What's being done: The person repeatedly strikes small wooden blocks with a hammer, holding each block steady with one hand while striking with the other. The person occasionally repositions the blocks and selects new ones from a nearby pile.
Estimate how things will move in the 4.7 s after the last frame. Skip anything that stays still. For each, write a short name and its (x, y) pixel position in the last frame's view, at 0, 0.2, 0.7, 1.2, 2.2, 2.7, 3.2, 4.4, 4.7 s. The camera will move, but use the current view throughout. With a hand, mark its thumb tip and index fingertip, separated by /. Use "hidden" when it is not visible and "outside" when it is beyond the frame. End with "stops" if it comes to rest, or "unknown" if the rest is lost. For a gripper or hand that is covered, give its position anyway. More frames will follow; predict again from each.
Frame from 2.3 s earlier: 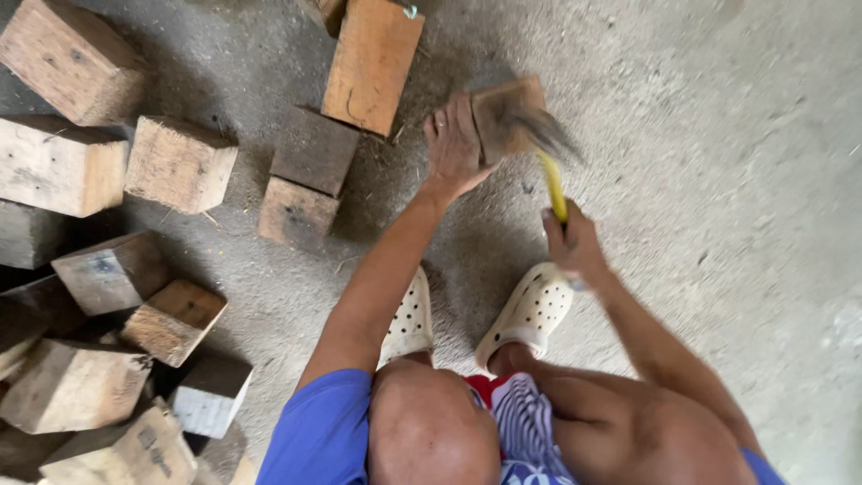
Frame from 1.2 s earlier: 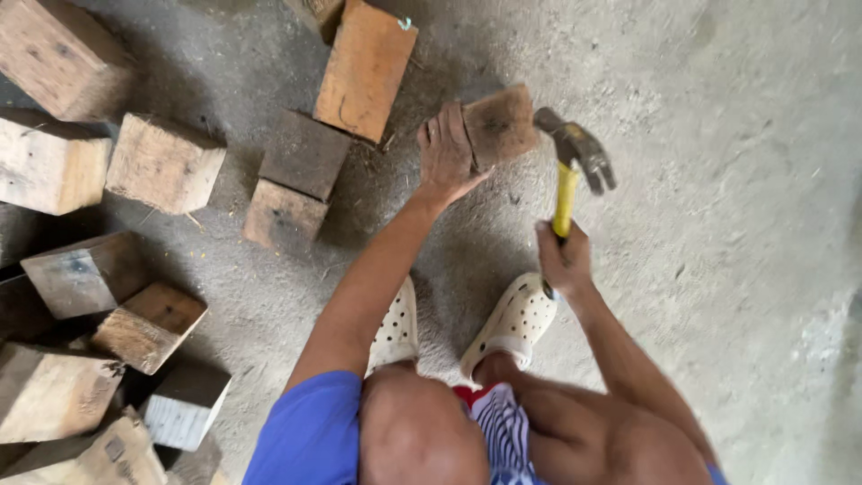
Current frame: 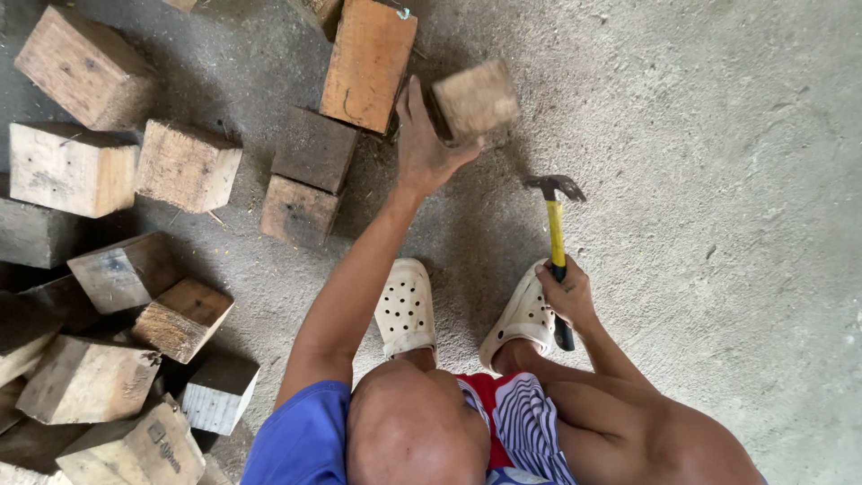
yellow-handled claw hammer: (556, 242) (558, 239) (556, 193) (535, 171) (558, 231) (538, 150) (579, 154) (563, 109) (545, 134)
left hand: (484, 140)/(415, 80) (477, 153)/(436, 66) (484, 150)/(447, 85) (484, 141)/(444, 75) (479, 132)/(431, 55) (483, 137)/(439, 74) (486, 137)/(442, 77) (480, 139)/(437, 78) (480, 140)/(436, 81)
right hand: (539, 269)/(546, 272) (547, 261)/(552, 265) (558, 205)/(561, 206) (545, 201)/(547, 208) (546, 260)/(550, 263) (528, 187)/(537, 187) (561, 176)/(557, 175) (569, 149)/(558, 169) (541, 155)/(543, 178)

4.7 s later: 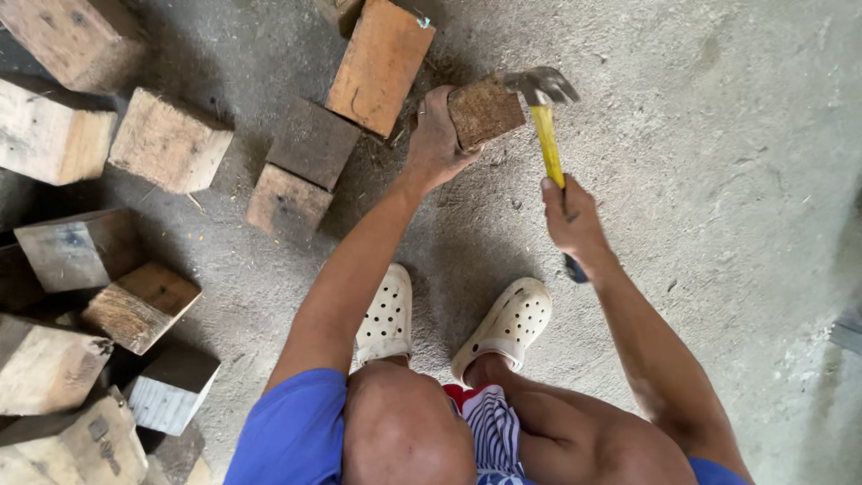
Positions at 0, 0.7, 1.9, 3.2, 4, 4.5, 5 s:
yellow-handled claw hammer: (551, 158) (636, 173) (600, 157) (551, 179) (551, 165) (569, 218) (747, 264)
rough brown wooden block: (485, 112) (483, 106) (482, 106) (479, 106) (483, 100) (485, 143) (488, 130)
left hand: (482, 152)/(452, 87) (480, 151)/(450, 85) (477, 152)/(447, 85) (472, 148)/(442, 89) (476, 144)/(449, 78) (481, 207)/(440, 127) (495, 168)/(463, 91)
right hand: (544, 177)/(541, 199) (585, 195)/(567, 199) (582, 190)/(564, 206) (544, 213)/(535, 228) (550, 184)/(547, 206) (569, 241)/(550, 260) (700, 270)/(653, 253)

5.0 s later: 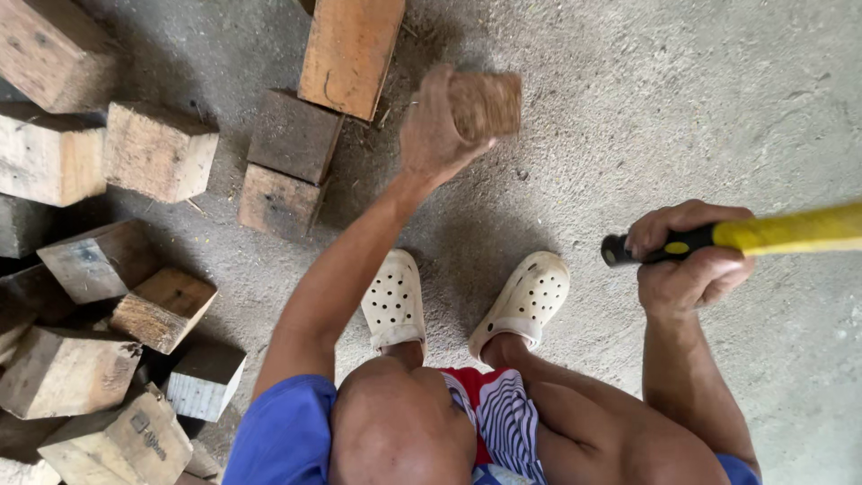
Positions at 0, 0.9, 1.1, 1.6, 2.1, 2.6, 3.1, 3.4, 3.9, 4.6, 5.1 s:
yellow-handled claw hammer: (788, 233) (666, 80) (570, 140) (553, 154) (563, 169) (590, 167) (541, 169) (575, 206) (688, 206) (576, 166) (588, 219)
rough brown wooden block: (483, 105) (488, 97) (489, 98) (485, 99) (484, 95) (484, 94) (486, 95) (463, 76) (483, 85) (476, 86) (405, 181)
left hand: (497, 145)/(450, 68) (495, 139)/(442, 68) (496, 139)/(441, 69) (492, 137)/(441, 68) (491, 140)/(446, 68) (484, 135)/(438, 68) (483, 141)/(442, 64) (452, 122)/(450, 91) (445, 128)/(491, 38) (473, 98)/(486, 74) (450, 222)/(382, 147)
right hand: (728, 244)/(673, 227) (661, 142)/(631, 164) (574, 158)/(574, 182) (569, 173)/(557, 192) (564, 200)/(559, 221) (572, 200)/(562, 216) (537, 194)/(538, 214) (572, 229)/(563, 250) (652, 231)/(618, 230) (578, 199)/(574, 215) (534, 262)/(535, 282)

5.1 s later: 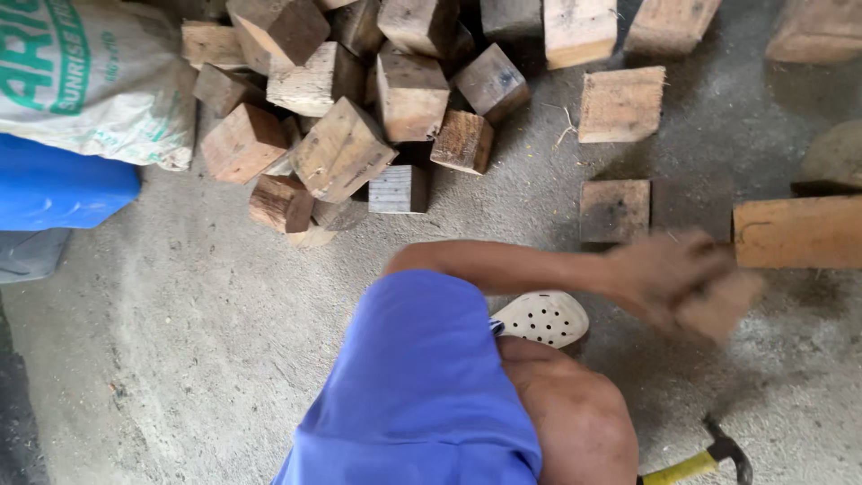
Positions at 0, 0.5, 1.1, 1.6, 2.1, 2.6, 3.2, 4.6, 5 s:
yellow-handled claw hammer: (677, 470) (711, 469) (635, 452) (642, 452) (634, 470) outside outside outside outside
rough brown wooden block: (710, 296) outside hidden hidden hidden hidden hidden hidden hidden
tan wooden block with dark stain: (614, 212) (614, 212) (606, 198) (610, 235) (828, 342) (784, 355) (789, 357) (790, 340) (789, 347)
left hand: (691, 349)/(731, 267) outside (573, 234)/(607, 149) (593, 228)/(592, 193) (802, 336)/(828, 280) (716, 365)/(809, 302) (719, 361)/(811, 315) (722, 350)/(791, 292) (723, 353)/(798, 295)
right hand: (598, 429)/(579, 437) (605, 413)/(594, 422) (602, 436)/(590, 445) (606, 435)/(594, 444) (600, 462)/(601, 463) outside outside outside (742, 448)/(726, 454)

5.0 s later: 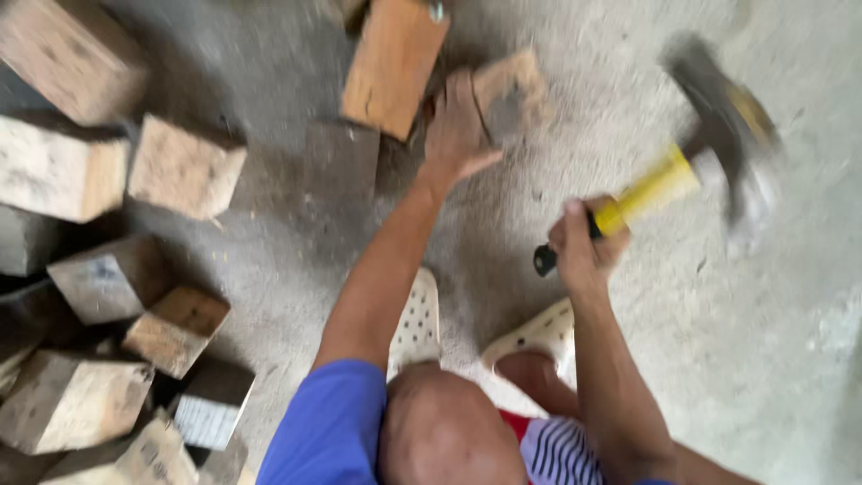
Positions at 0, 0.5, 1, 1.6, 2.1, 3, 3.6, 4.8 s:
yellow-handled claw hammer: (644, 195) (650, 216) (563, 220) (559, 226) (664, 205) (625, 184) (563, 215) (729, 297)
tan wooden block with dark stain: (510, 97) (506, 96) (505, 101) (474, 98) (476, 92) (499, 100) (519, 140) (497, 124)
left hand: (497, 155)/(464, 70) (498, 155)/(464, 73) (484, 114)/(490, 134) (452, 164)/(434, 164) (510, 137)/(434, 87) (510, 150)/(455, 80) (489, 243)/(486, 202) (484, 175)/(465, 88)
right hand: (573, 210)/(574, 223) (579, 195)/(580, 211) (528, 232)/(533, 243) (528, 241)/(530, 256) (608, 221)/(602, 216) (564, 191)/(561, 206) (530, 229)/(536, 243) (686, 262)/(682, 262)

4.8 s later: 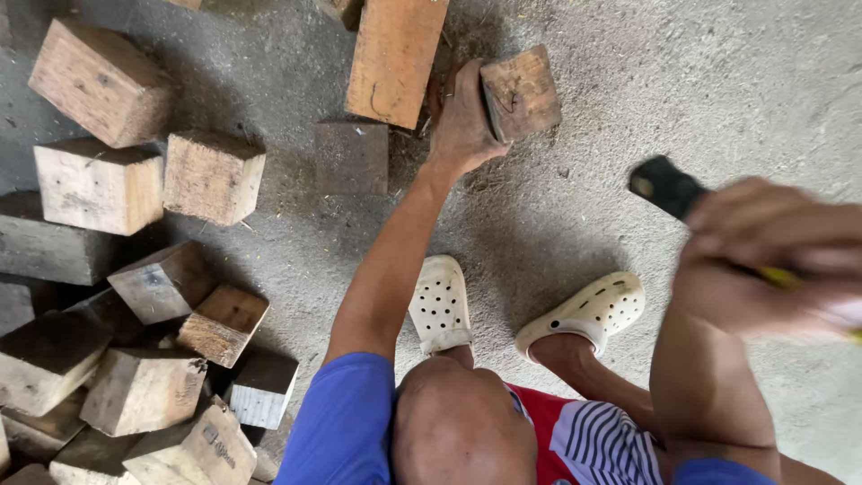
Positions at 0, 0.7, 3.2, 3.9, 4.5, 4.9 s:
yellow-handled claw hammer: (781, 272) (605, 175) hidden (660, 158) (663, 174) (659, 184)
tan wooden block with dark stain: (520, 94) (534, 87) outside outside outside hidden
dark gray-brown wooden block: (352, 158) (352, 158) (352, 158) (368, 138) (506, 126) (527, 95)
left hand: (509, 151)/(483, 59) (520, 143)/(491, 51) outside (408, 182)/(315, 114) (517, 173)/(475, 84) (532, 154)/(492, 77)
right hand: (730, 235)/(726, 235) (576, 197)/(585, 220) unknown

